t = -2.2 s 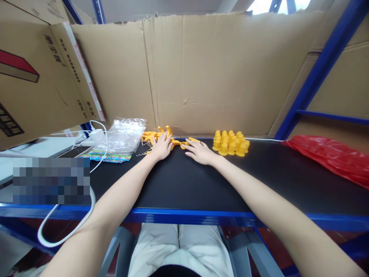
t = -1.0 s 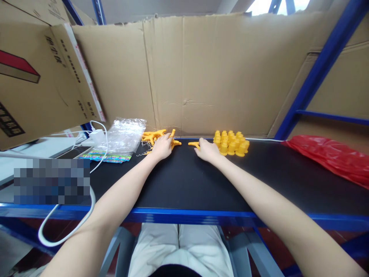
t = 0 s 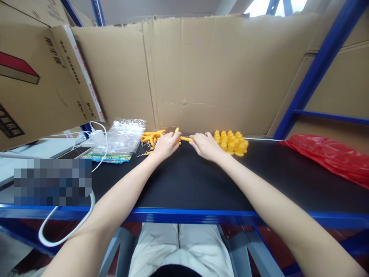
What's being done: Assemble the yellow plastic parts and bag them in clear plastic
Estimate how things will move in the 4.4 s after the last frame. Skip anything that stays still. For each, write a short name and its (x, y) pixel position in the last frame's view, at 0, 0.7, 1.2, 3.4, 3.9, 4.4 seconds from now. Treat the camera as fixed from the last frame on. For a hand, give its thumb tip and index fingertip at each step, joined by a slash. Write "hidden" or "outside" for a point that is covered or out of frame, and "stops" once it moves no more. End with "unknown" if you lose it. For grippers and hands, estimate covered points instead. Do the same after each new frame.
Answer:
yellow T-handle corkscrew: (187, 139) (187, 141) (177, 144) stops
yellow bell-shaped plastic sleeve: hidden hidden hidden hidden (202, 152) (195, 151)
left hand: (178, 141)/(180, 135) (179, 145)/(180, 138) (168, 141)/(166, 136) (168, 143)/(169, 142) (165, 142)/(166, 137) (167, 142)/(169, 139)
right hand: (191, 143)/(190, 139) (196, 143)/(193, 141) (210, 135)/(212, 133) unknown

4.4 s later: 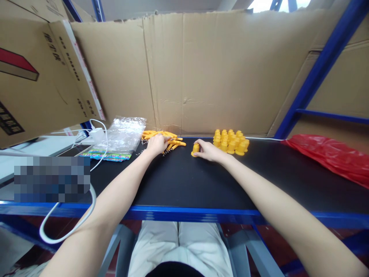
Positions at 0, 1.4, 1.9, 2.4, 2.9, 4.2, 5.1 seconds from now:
yellow bell-shaped plastic sleeve: (195, 150) (197, 145) (195, 142) stops
yellow T-handle corkscrew: (168, 135) (172, 138) (180, 141) stops
left hand: (167, 141)/(169, 138) (168, 139)/(172, 135) (179, 144)/(179, 140) stops
right hand: (195, 154)/(194, 146) (196, 148)/(195, 144) (196, 145)/(192, 139) (196, 145)/(190, 139) (196, 145)/(190, 139) (197, 141)/(198, 140) (199, 137)/(200, 143)

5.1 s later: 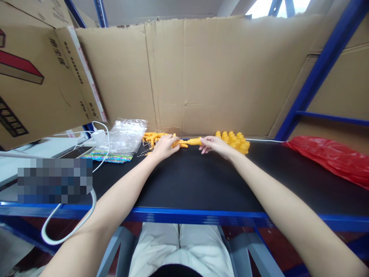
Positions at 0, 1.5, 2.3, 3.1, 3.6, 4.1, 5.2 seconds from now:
yellow bell-shaped plastic sleeve: (195, 142) (195, 141) (195, 142) (195, 142) (195, 142) (207, 140) (210, 144)
yellow T-handle corkscrew: (180, 142) (180, 142) (180, 141) (180, 142) (180, 142) (199, 137) (206, 139)
left hand: (179, 145)/(179, 141) (179, 144)/(180, 140) (179, 144)/(180, 140) (179, 145)/(180, 140) (181, 144)/(181, 137) (174, 147)/(176, 139) (168, 133)/(171, 133)
right hand: (199, 139)/(201, 144) (200, 144)/(199, 140) (199, 139)/(198, 142) (198, 140)/(198, 144) (198, 137)/(199, 144) (207, 142)/(208, 138) (220, 145)/(220, 140)

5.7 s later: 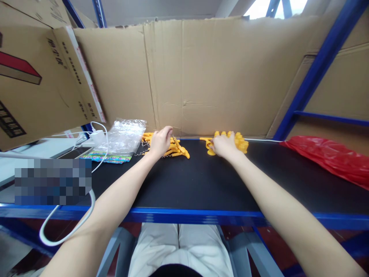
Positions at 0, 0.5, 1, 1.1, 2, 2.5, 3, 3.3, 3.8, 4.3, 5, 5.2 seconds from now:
yellow bell-shaped plastic sleeve: (212, 150) (196, 151) (194, 151) (193, 151) (199, 147) (202, 146) (197, 144) (197, 143) (197, 144) (196, 144) stops
left hand: (171, 132)/(173, 130) (175, 134)/(177, 132) (184, 140)/(184, 135) (185, 142)/(184, 134) (176, 142)/(178, 141) (175, 145)/(176, 144) (180, 147)/(180, 144) (180, 145)/(180, 142) (181, 146)/(180, 144) (181, 147)/(180, 144) (179, 144)/(179, 141) (179, 144)/(178, 141)
right hand: (212, 145)/(214, 146) (196, 150)/(195, 144) (194, 151)/(191, 145) (193, 152)/(190, 145) (199, 151)/(198, 148) (203, 149)/(202, 146) (198, 148)/(196, 143) (198, 146)/(195, 143) (198, 147)/(193, 142) (196, 147)/(192, 141) (198, 140)/(197, 142) (197, 139)/(198, 141)

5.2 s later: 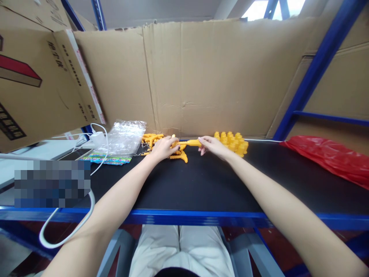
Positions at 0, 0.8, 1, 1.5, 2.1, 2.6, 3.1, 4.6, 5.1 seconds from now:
yellow bell-shaped plastic sleeve: (194, 143) (194, 143) (194, 143) (194, 145) (193, 144) (194, 143) (196, 143) (202, 135) (207, 143)
yellow T-handle corkscrew: (177, 143) (177, 143) (177, 143) (176, 144) (177, 144) (177, 143) (177, 142) (185, 134) (202, 138)
left hand: (179, 145)/(178, 142) (178, 146)/(178, 142) (177, 146)/(178, 141) (175, 148)/(177, 143) (176, 147)/(177, 142) (177, 146)/(177, 141) (177, 145)/(177, 139) (173, 143)/(176, 130) (181, 152)/(182, 154)
right hand: (197, 140)/(198, 142) (196, 144)/(199, 144) (196, 144)/(199, 143) (195, 146)/(198, 145) (196, 142)/(199, 148) (196, 137)/(199, 148) (198, 136)/(200, 146) (205, 132)/(207, 135) (205, 146)/(206, 142)

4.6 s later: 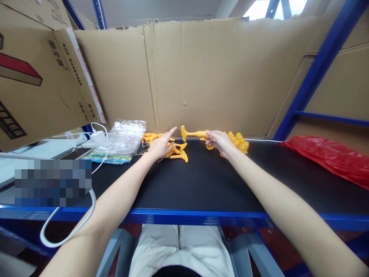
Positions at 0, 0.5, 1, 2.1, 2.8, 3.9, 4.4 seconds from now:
yellow bell-shaped plastic sleeve: (202, 135) (207, 143) (206, 144) (206, 144) (207, 145) hidden hidden
yellow T-handle corkscrew: (185, 134) (202, 138) stops
yellow T-handle corkscrew: (183, 156) (183, 156) (183, 156) (184, 148) (172, 139) stops
yellow bell-shaped plastic sleeve: hidden hidden hidden hidden (219, 155) (198, 148) (196, 147)
left hand: (173, 143)/(176, 130) (181, 152)/(182, 154) (180, 156)/(184, 155) (181, 151)/(187, 144) (175, 140)/(175, 136) (172, 133)/(171, 128) (171, 133)/(170, 129)
right hand: (205, 132)/(207, 135) (205, 146)/(206, 142) (205, 149)/(205, 144) (205, 148)/(206, 142) (214, 153)/(214, 145) (196, 153)/(198, 149) (196, 151)/(194, 147)

